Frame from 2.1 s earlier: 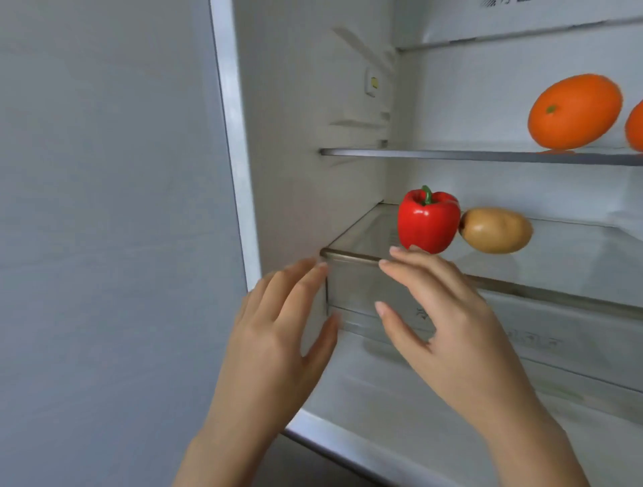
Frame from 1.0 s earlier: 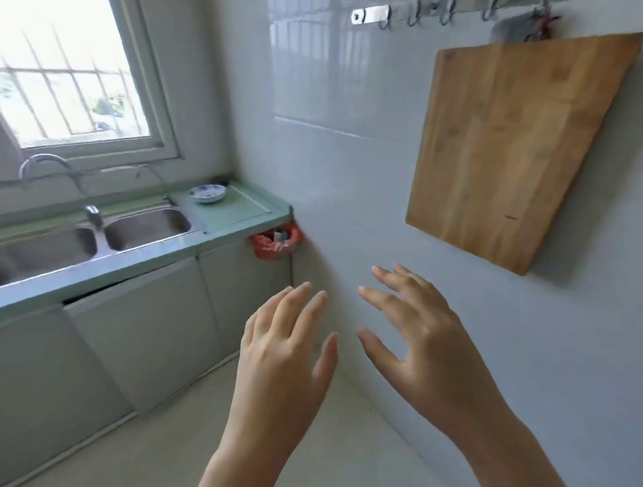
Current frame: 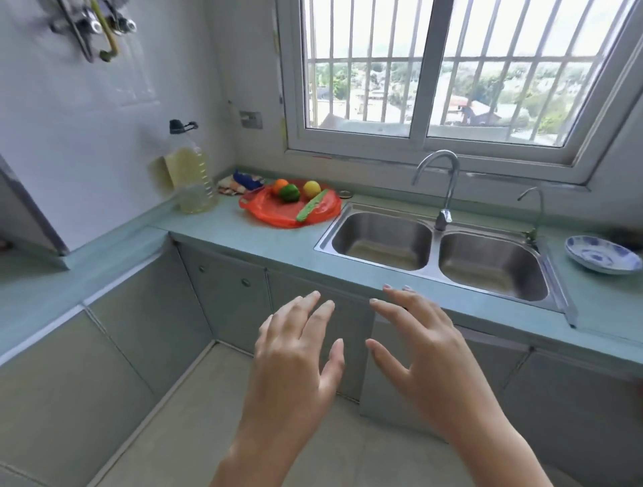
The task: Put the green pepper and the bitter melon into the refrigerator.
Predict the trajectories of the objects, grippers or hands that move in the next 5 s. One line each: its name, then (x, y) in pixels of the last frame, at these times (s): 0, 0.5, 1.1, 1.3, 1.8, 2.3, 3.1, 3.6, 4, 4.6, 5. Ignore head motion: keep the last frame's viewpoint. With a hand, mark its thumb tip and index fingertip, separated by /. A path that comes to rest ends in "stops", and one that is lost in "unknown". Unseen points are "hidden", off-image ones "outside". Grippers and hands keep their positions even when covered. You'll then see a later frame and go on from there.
green bell pepper: (289, 193) (289, 193) (289, 193) (289, 193) (289, 193) (289, 193) (294, 191) (284, 167) (270, 160) (281, 199) (261, 320)
long green bitter melon: (311, 205) (311, 205) (311, 205) (311, 205) (311, 205) (311, 205) (311, 205) (301, 182) (285, 176) (278, 241) (211, 412)
left hand: (338, 339)/(331, 305) (222, 222)/(224, 212) (234, 174)/(234, 166) (242, 163)/(244, 161) (257, 169)/(260, 169) (287, 182)/(289, 177) (295, 190)/(296, 183) (286, 164)/(287, 157) (272, 158)/(275, 151) (278, 199)/(296, 192) (261, 321)/(286, 306)
right hand: (370, 338)/(371, 305) (266, 211)/(273, 195) (262, 173)/(266, 161) (269, 172)/(273, 160) (278, 175)/(286, 168) (304, 190)/(313, 185) (307, 199)/(319, 192) (300, 179)/(309, 166) (284, 169)/(299, 161) (283, 223)/(299, 217) (228, 376)/(232, 389)

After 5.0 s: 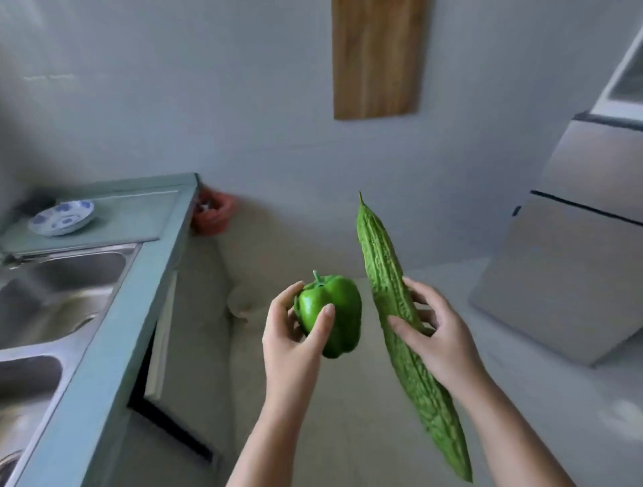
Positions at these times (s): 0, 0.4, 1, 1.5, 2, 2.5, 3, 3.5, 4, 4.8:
green bell pepper: (330, 315) (441, 248) (519, 173) outside outside outside outside outside outside outside
long green bitter melon: (407, 339) (509, 282) (569, 191) outside outside outside outside outside outside outside
left hand: (333, 309)/(312, 284) (438, 241)/(432, 223) (523, 164)/(518, 155) outside outside outside outside outside outside outside
right hand: (386, 320)/(398, 277) (496, 263)/(518, 233) (561, 177)/(584, 155) outside outside outside outside outside outside outside

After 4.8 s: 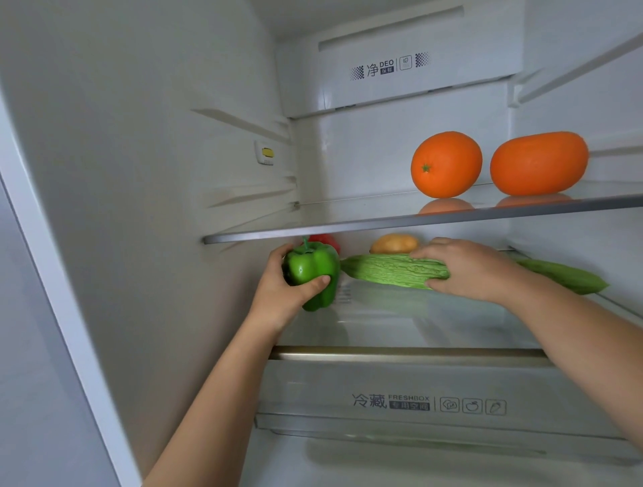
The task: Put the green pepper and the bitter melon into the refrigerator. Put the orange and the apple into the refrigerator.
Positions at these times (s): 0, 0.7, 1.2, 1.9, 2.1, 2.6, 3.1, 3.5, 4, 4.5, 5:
long green bitter melon: (467, 273) (465, 275) (465, 288) (465, 288) (465, 288) hidden hidden hidden hidden hidden hidden
left hand: (327, 276)/(298, 240) (316, 278)/(277, 246) (320, 367)/(308, 336) outside unknown
right hand: (421, 278)/(403, 246) (411, 266)/(402, 250) (383, 355)/(378, 331) outside outside unknown

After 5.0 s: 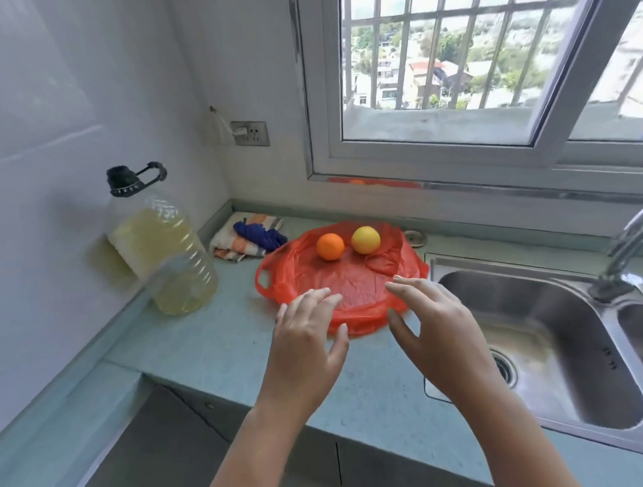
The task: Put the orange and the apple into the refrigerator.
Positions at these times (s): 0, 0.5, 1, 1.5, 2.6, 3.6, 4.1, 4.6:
round orange: (330, 246) (330, 246) (330, 246) (337, 253) (324, 266) (322, 226) (404, 274) outside
yellow apple: (366, 240) (366, 240) (366, 240) (365, 239) (351, 249) (368, 213) (467, 270) hidden
left hand: (345, 324)/(340, 296) (312, 250)/(315, 243) (326, 233)/(327, 227) (345, 229)/(341, 225) (332, 261)/(319, 244) (330, 228)/(320, 203) (404, 293)/(408, 243) unknown
right hand: (390, 309)/(387, 286) (354, 258)/(356, 247) (363, 236)/(366, 232) (373, 225)/(380, 232) (340, 254)/(358, 236) (354, 217)/(390, 202) (441, 276)/(513, 257) unknown

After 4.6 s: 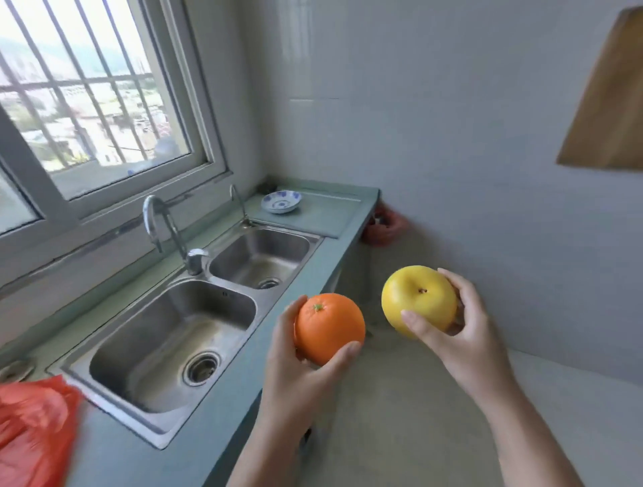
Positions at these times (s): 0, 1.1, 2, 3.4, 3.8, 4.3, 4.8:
round orange: (330, 327) outside outside hidden hidden hidden hidden
yellow apple: (419, 301) outside outside hidden hidden hidden hidden
left hand: (361, 358)/(316, 295) outside outside unknown
right hand: (407, 322)/(431, 268) outside outside unknown

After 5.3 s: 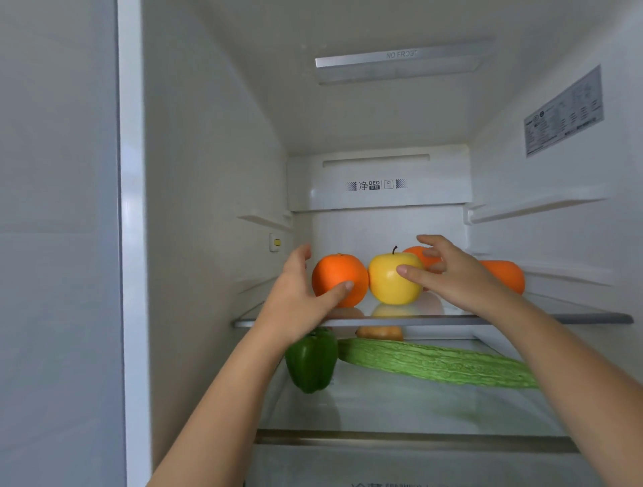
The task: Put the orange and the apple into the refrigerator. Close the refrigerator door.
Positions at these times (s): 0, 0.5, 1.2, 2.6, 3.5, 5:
left hand: (349, 280)/(308, 237) (354, 385)/(341, 334) outside unknown
right hand: (396, 267)/(410, 233) (402, 339)/(406, 304) outside unknown

